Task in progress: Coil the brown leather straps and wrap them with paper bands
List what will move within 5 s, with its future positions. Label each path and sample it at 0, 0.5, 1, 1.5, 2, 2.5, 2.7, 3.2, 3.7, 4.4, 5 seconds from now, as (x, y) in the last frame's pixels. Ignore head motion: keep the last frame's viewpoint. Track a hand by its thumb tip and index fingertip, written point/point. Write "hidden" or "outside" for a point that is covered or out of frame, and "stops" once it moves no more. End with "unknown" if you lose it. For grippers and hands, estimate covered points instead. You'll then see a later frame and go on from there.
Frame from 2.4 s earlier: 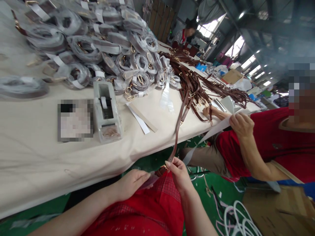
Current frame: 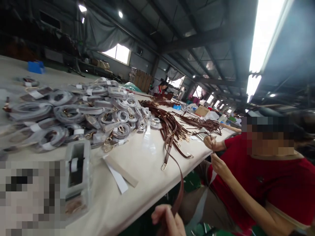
brown leather strap with clear sleeve: hidden (153, 218) (141, 232) (160, 197) (172, 178) (158, 193) (138, 212) outside outside (141, 226) outside

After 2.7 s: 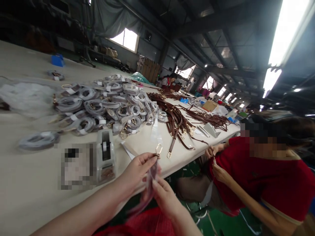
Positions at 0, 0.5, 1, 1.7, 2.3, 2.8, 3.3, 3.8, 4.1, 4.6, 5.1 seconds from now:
brown leather strap with clear sleeve: (151, 180) (147, 209) (152, 201) (152, 190) (153, 202) (145, 185) (149, 199) (143, 184) (152, 194) (145, 191) (134, 168)
left hand: (157, 159)/(157, 163) (145, 207)/(137, 216) (151, 193)/(149, 208) (154, 175)/(156, 176) (156, 193)/(153, 213) (145, 174)/(145, 179) (153, 183)/(152, 203) (145, 179)/(145, 180) (149, 194)/(146, 203) (146, 176)/(152, 187) (135, 165)/(137, 163)
right hand: (154, 186)/(146, 188) (155, 205)/(157, 218) (148, 221)/(142, 208) (146, 209)/(135, 225) (158, 198)/(157, 187) (139, 226)/(128, 233) (159, 192)/(157, 178) outside (160, 181)/(157, 190) (133, 214)/(132, 210) unknown

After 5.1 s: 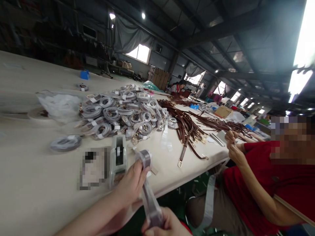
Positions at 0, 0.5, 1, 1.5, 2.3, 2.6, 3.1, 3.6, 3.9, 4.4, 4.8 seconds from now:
brown leather strap with clear sleeve: (146, 174) (163, 199) (150, 187) (158, 180) (168, 226) outside outside (144, 219) outside outside outside
left hand: (147, 170)/(149, 168) (161, 204)/(152, 214) (148, 167)/(154, 188) (159, 176)/(162, 171) (156, 213)/(160, 197) outside/(162, 208) (159, 235)/(159, 219) (146, 202)/(144, 196) (153, 220)/(155, 211) (149, 222)/(149, 230) (149, 221)/(150, 230)

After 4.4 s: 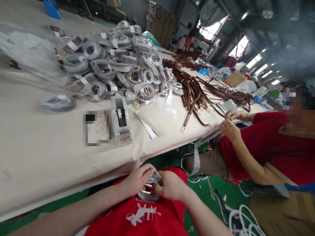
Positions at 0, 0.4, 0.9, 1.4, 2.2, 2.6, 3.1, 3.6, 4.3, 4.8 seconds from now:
brown leather strap with clear sleeve: (150, 187) (150, 186) (155, 177) (155, 179) (152, 188) (153, 188) (154, 190) (156, 192) stops
paper band: (150, 124) (150, 124) (150, 126) (154, 118) (164, 187) (157, 179) (159, 175) (162, 174) (159, 172) (158, 175)
left hand: (155, 170)/(155, 175) (154, 170)/(156, 175) (156, 170)/(153, 179) (156, 172)/(158, 178) (159, 171)/(162, 176) (160, 172)/(162, 180) (160, 173)/(155, 187) (157, 178)/(157, 189) (157, 177)/(154, 175) (155, 180)/(154, 174)
right hand: (156, 187)/(157, 185) (155, 186)/(157, 183) (158, 137)/(157, 138) (161, 124)/(158, 125) (180, 188)/(184, 196) (157, 187)/(159, 185) (164, 168)/(165, 175) (160, 172)/(158, 176) (158, 174)/(163, 185) (155, 177)/(158, 183)

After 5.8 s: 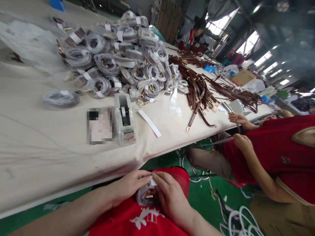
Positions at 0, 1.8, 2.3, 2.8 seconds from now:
brown leather strap with clear sleeve: (148, 194) (146, 173) (149, 167) (154, 168)
paper band: (153, 182) (144, 170) (147, 161) (152, 158)
piece of clear tape: hidden (124, 134) (154, 155) (155, 162)
left hand: (156, 178)/(156, 183) (148, 172)/(151, 168) (150, 164)/(153, 158) (153, 159)/(155, 151)
right hand: (159, 188)/(149, 176) (125, 134)/(129, 136) (154, 156)/(154, 162) (156, 164)/(156, 171)

